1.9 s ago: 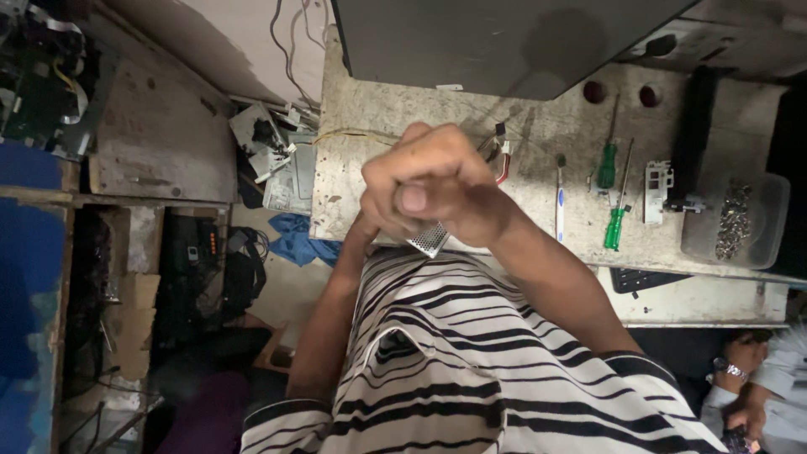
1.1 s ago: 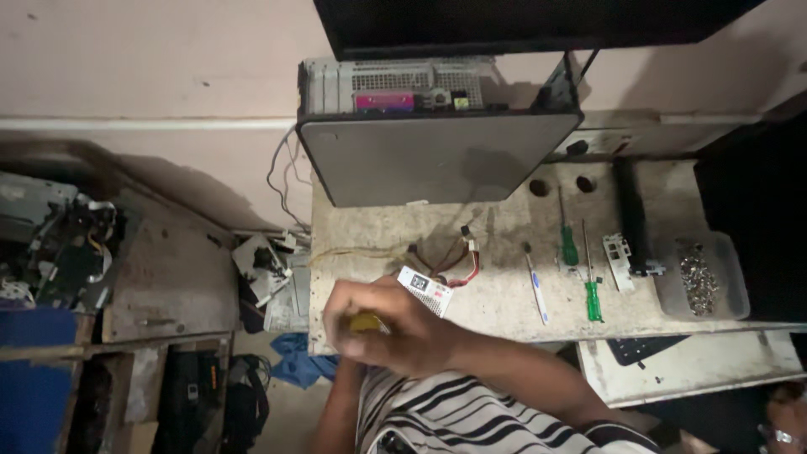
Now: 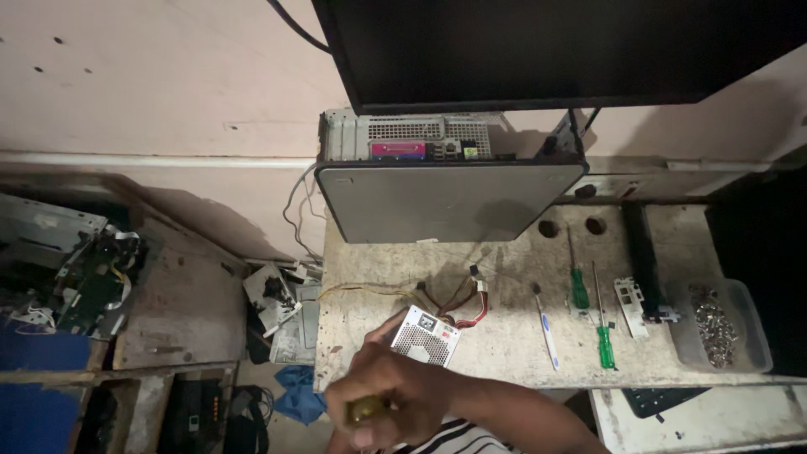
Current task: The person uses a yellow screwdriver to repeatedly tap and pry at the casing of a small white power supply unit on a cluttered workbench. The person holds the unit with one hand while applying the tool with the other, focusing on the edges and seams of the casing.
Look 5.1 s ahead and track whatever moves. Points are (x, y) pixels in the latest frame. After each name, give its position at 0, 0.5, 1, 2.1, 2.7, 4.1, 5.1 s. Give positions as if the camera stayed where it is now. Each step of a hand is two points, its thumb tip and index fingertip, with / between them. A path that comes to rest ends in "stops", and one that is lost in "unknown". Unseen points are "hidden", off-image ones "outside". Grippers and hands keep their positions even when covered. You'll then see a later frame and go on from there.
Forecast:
yellow screwdriver: (367, 407) (362, 408) (361, 408) (352, 377) (349, 362) (354, 381) (351, 398)
left hand: (363, 365)/(404, 337) (365, 363)/(404, 339) (369, 357)/(405, 337) (369, 362)/(400, 347) (370, 356)/(399, 345) (381, 351)/(401, 350) (386, 346)/(400, 351)
right hand: (353, 429)/(360, 427) (350, 418)/(356, 425) (339, 424)/(339, 419) (341, 397)/(348, 409) (336, 378)/(343, 393) (340, 402)/(341, 404) (333, 412)/(358, 421)

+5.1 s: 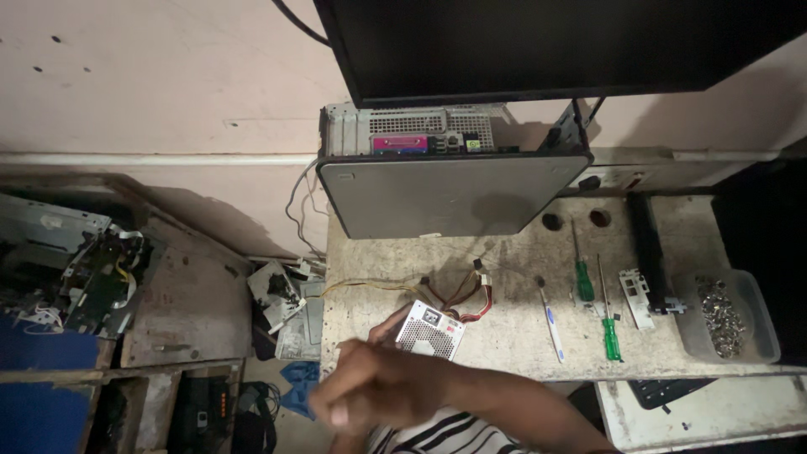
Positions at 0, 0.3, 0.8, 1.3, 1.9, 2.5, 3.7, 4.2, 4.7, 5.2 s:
yellow screwdriver: (357, 393) (362, 365) (373, 347) (365, 354) (351, 409) (349, 369) (344, 399) (349, 393) (360, 396) (361, 400)
left hand: (391, 341)/(406, 346) (386, 343)/(401, 349) (341, 361)/(369, 369) (317, 368)/(345, 380) (312, 377)/(341, 392) (314, 375)/(333, 392) (330, 397)/(350, 402) stops
right hand: (340, 407)/(364, 416) (354, 384)/(355, 381) (360, 359)/(360, 352) (351, 368)/(355, 372) (334, 423)/(344, 423) (329, 381)/(340, 388) (335, 416)/(340, 422) (340, 412)/(332, 415) (345, 420)/(358, 427) (347, 421)/(359, 426)

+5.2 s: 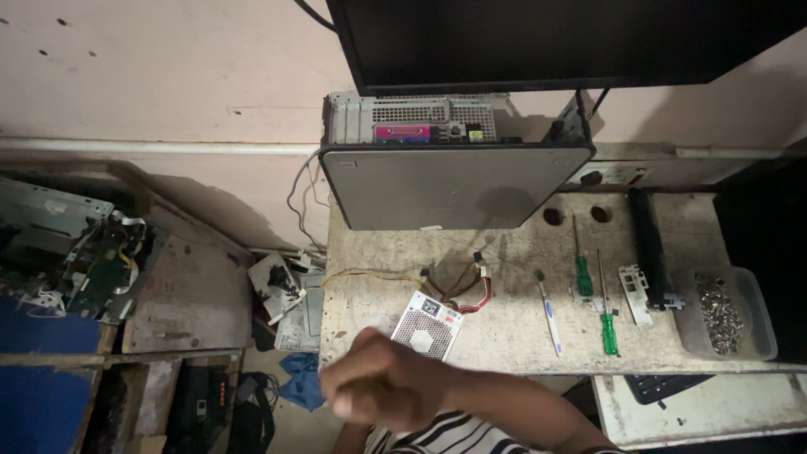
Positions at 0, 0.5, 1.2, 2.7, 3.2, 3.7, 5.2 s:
yellow screwdriver: (359, 385) (356, 388) (360, 378) (351, 416) (387, 397) (391, 380) (371, 364)
left hand: (325, 382)/(350, 384) (324, 379)/(352, 380) (322, 376)/(352, 375) (319, 388)/(352, 382) (399, 357)/(393, 373) (374, 351)/(383, 360) (338, 375)/(368, 372)
right hand: (345, 404)/(357, 411) (347, 403)/(349, 405) (354, 392)/(353, 383) (356, 441)/(348, 437) (381, 409)/(392, 418) (375, 387)/(390, 400) (370, 383)/(362, 382)

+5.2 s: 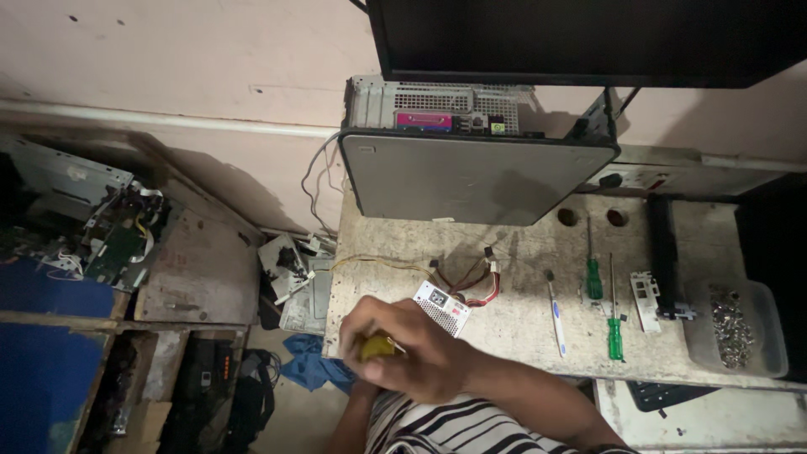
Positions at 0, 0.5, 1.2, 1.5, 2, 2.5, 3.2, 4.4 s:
yellow screwdriver: (377, 348) (377, 389) (366, 380) (373, 382) (378, 364) (383, 367) (387, 365) (398, 359)
left hand: (342, 357)/(372, 357) (341, 370)/(371, 368) (322, 383)/(356, 377) (316, 383)/(349, 378) (362, 395)/(370, 361) (360, 370)/(362, 372) (362, 380)/(368, 387) (400, 329)/(400, 340)
right hand: (374, 367)/(366, 366) (379, 411)/(382, 411) (363, 405)/(352, 405) (371, 393)/(372, 403) (367, 398)/(368, 335) (383, 401)/(365, 365) (393, 383)/(374, 366) (399, 359)/(374, 356)

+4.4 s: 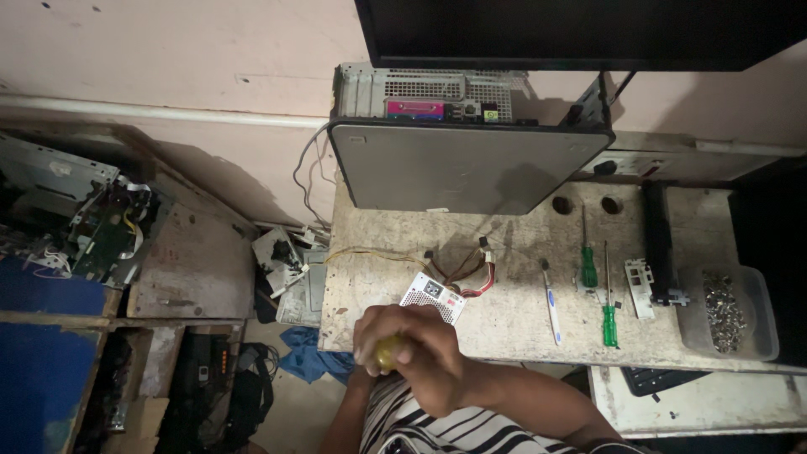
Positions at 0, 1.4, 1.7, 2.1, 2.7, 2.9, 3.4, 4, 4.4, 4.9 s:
yellow screwdriver: (392, 352) (397, 349) (393, 352) (393, 351) (406, 333) (414, 319) (425, 313) (438, 307) (461, 293) (605, 245)
white power supply unit: (430, 300) (435, 299) (434, 299) (433, 298) (433, 332) (432, 343) (429, 329) (429, 317) (435, 314) (427, 318)
left hand: (396, 320)/(396, 331) (396, 329)/(396, 321) (398, 332)/(396, 323) (402, 336)/(398, 323) (408, 337)/(396, 319) (410, 333)/(394, 316) (417, 342)/(393, 318) (417, 342)/(392, 321) (414, 343)/(394, 322) (407, 342)/(386, 327)
right hand: (393, 352)/(369, 350) (391, 377)/(392, 328) (393, 370)/(386, 337) (382, 378)/(386, 335) (406, 359)/(406, 308) (433, 315)/(407, 298) (446, 314)/(423, 293) (471, 296)/(445, 281) (544, 274)/(509, 250) (769, 252)/(725, 213)

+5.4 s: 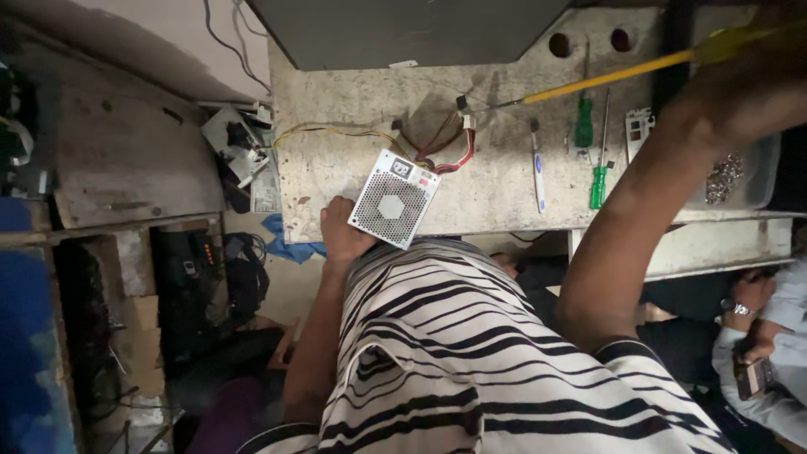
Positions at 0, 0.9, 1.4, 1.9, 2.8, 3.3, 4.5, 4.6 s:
yellow screwdriver: (643, 68) (597, 72) (627, 160) (612, 172) (585, 195) (582, 187) (485, 185) (476, 183)
right hand: outside/(782, 26) (739, 59)/(737, 25) (742, 69)/(722, 59) (493, 146)/(493, 135) outside/(745, 182) (797, 156)/(728, 171) (519, 157)/(476, 175) (494, 172)/(459, 181)

